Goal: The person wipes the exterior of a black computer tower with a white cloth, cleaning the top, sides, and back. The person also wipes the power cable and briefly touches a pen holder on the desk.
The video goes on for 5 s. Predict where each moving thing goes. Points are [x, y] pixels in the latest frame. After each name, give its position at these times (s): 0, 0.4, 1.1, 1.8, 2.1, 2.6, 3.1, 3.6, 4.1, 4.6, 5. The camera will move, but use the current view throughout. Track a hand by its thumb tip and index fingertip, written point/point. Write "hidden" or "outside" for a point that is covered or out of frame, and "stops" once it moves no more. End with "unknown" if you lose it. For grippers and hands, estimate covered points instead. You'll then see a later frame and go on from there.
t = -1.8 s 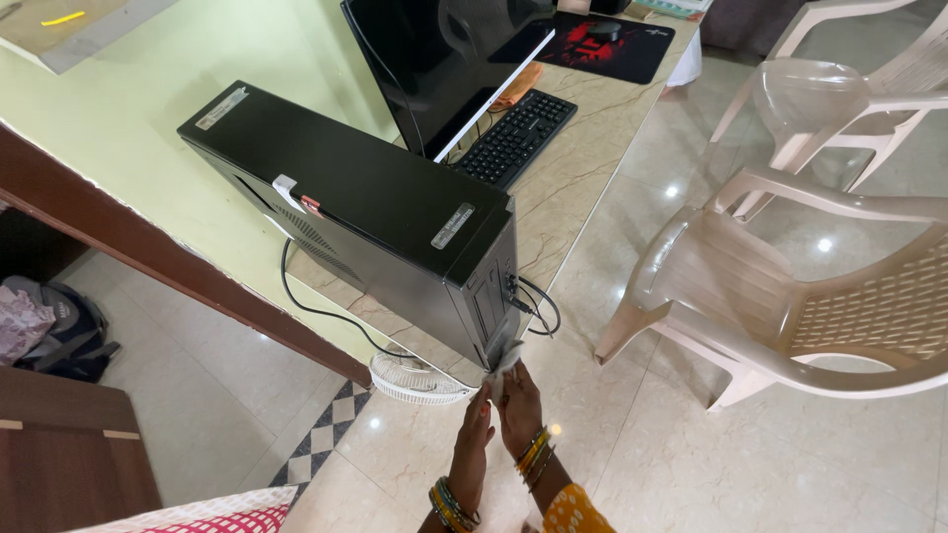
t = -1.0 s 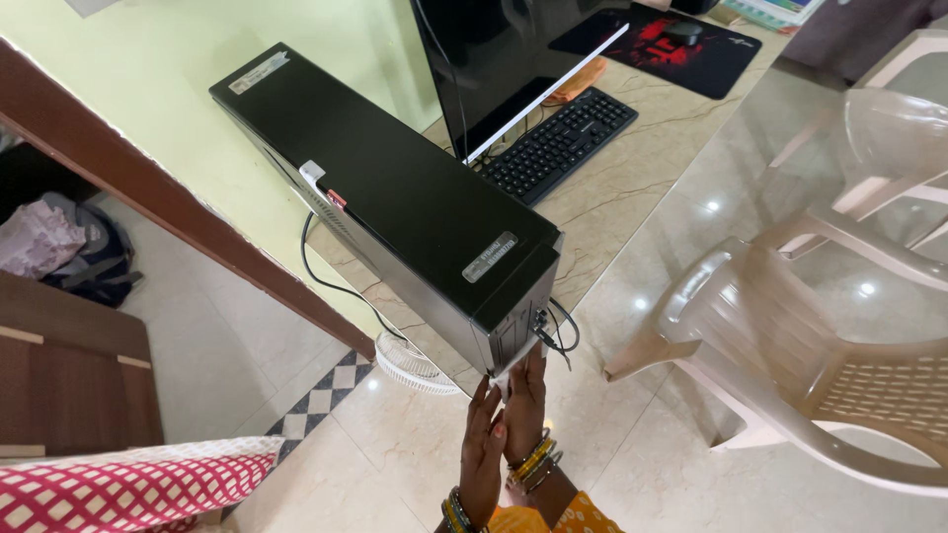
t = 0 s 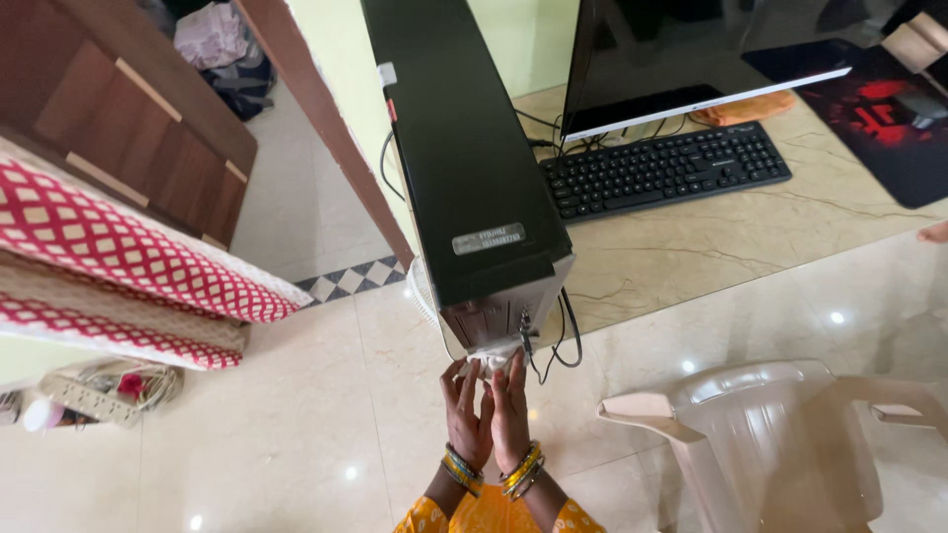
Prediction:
white cloth: [493, 357] [527, 412] [549, 316] [540, 335] [573, 296] [520, 325] [515, 224] [495, 271] [502, 288] [513, 275] [514, 297]
left hand: [487, 390]/[476, 361] [536, 461]/[530, 432] [538, 443]/[522, 404] [536, 426]/[522, 388] [530, 428]/[513, 393] [551, 431]/[545, 400] [507, 296]/[499, 241] [465, 283]/[469, 243] [473, 326]/[484, 278] [473, 345]/[480, 312] [484, 343]/[485, 314]
right hand: [501, 373]/[519, 347] [538, 419]/[533, 390] [549, 321]/[557, 310] [537, 323]/[544, 309] [584, 313]/[587, 277] [539, 339]/[519, 317] [529, 303]/[507, 283] [517, 263]/[483, 245] [525, 316]/[502, 285] [528, 331]/[507, 311] [535, 309]/[519, 278]

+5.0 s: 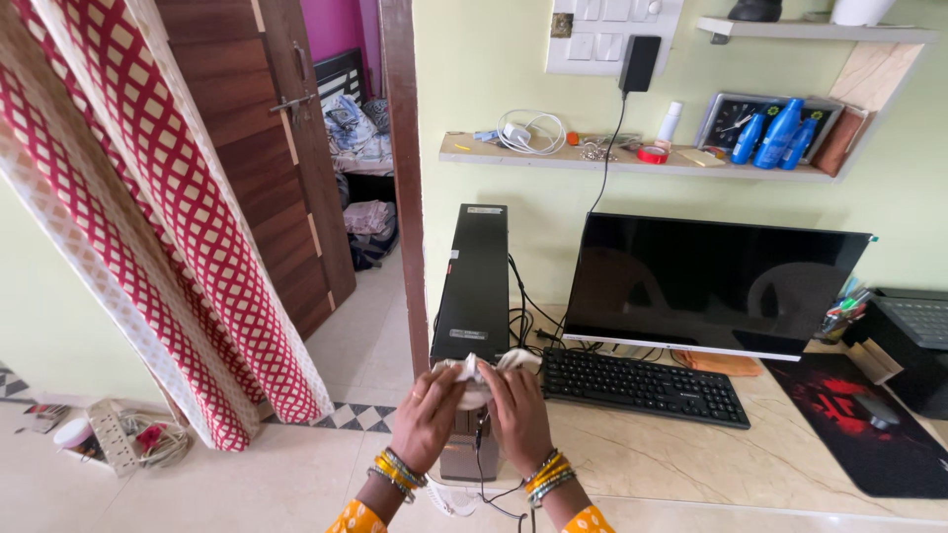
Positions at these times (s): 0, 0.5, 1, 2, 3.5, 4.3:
white cloth: [481, 379] [476, 408] [464, 362] [491, 374] [489, 449] [517, 369]
left hand: [452, 404]/[459, 379] [457, 430]/[460, 411] [443, 393]/[457, 364] [473, 423]/[484, 386] [510, 375]/[495, 345] [515, 384]/[489, 342]
right hand: [494, 399]/[488, 366] [488, 433]/[475, 400] [472, 406]/[461, 362] [487, 424]/[484, 383] [499, 446]/[504, 439] [518, 389]/[517, 355]

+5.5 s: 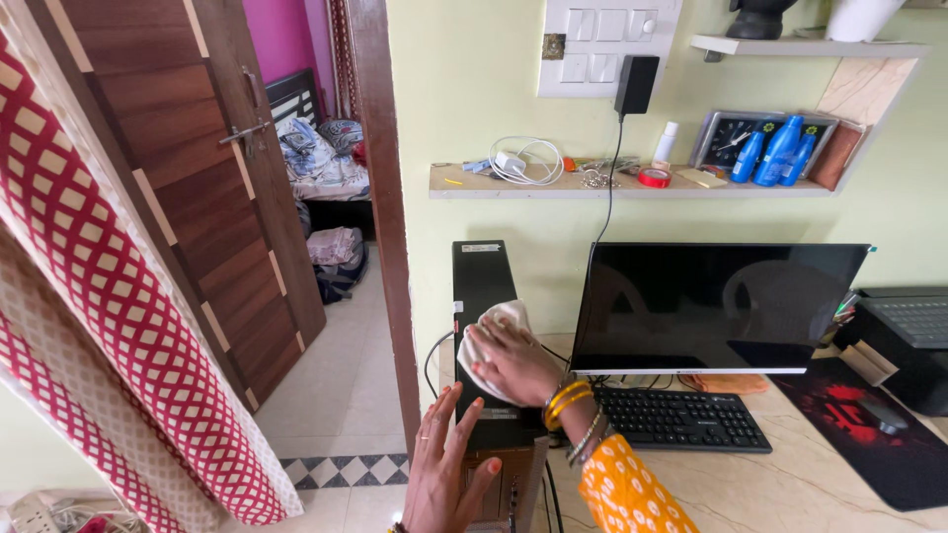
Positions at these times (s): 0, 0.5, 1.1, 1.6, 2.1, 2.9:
white cloth: [490, 341] [499, 352] [480, 299] [543, 347] outside [621, 513]
left hand: [496, 458]/[476, 398] [546, 449]/[516, 352] [511, 356]/[501, 300] [532, 353]/[530, 292] outside outside/[655, 520]
right hand: [471, 362]/[472, 323] [492, 403]/[494, 359] [485, 349]/[479, 310] [546, 372]/[534, 369] outside outside/[763, 515]

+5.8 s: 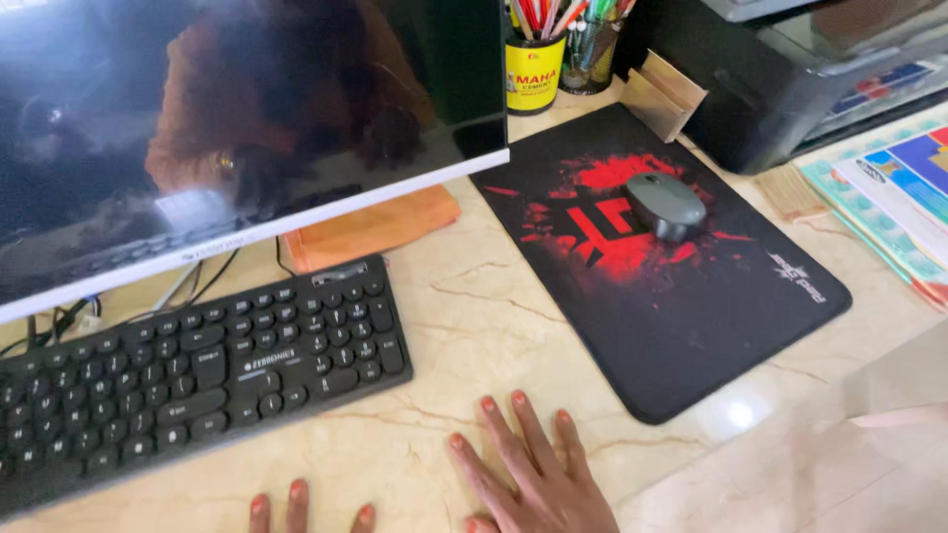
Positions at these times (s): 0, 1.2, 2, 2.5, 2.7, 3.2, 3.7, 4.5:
yellow pen holder with pens and brushes: [533, 71] [533, 71] [533, 71] [549, 72] [549, 79] [623, 82] [529, 335] outside
left hand: [364, 528]/[355, 479] [560, 268]/[521, 211] [551, 89]/[516, 34] [534, 65]/[531, 28] [545, 57]/[545, 28] [612, 84]/[625, 44] [511, 326]/[501, 305] [244, 531]/outside
right hand: [476, 502]/[462, 438] [557, 286]/[550, 217] [559, 106]/[568, 70] [565, 99]/[577, 60] [569, 103]/[586, 56] [640, 84]/[636, 31] [558, 343]/[559, 249] [288, 524]/[282, 416]

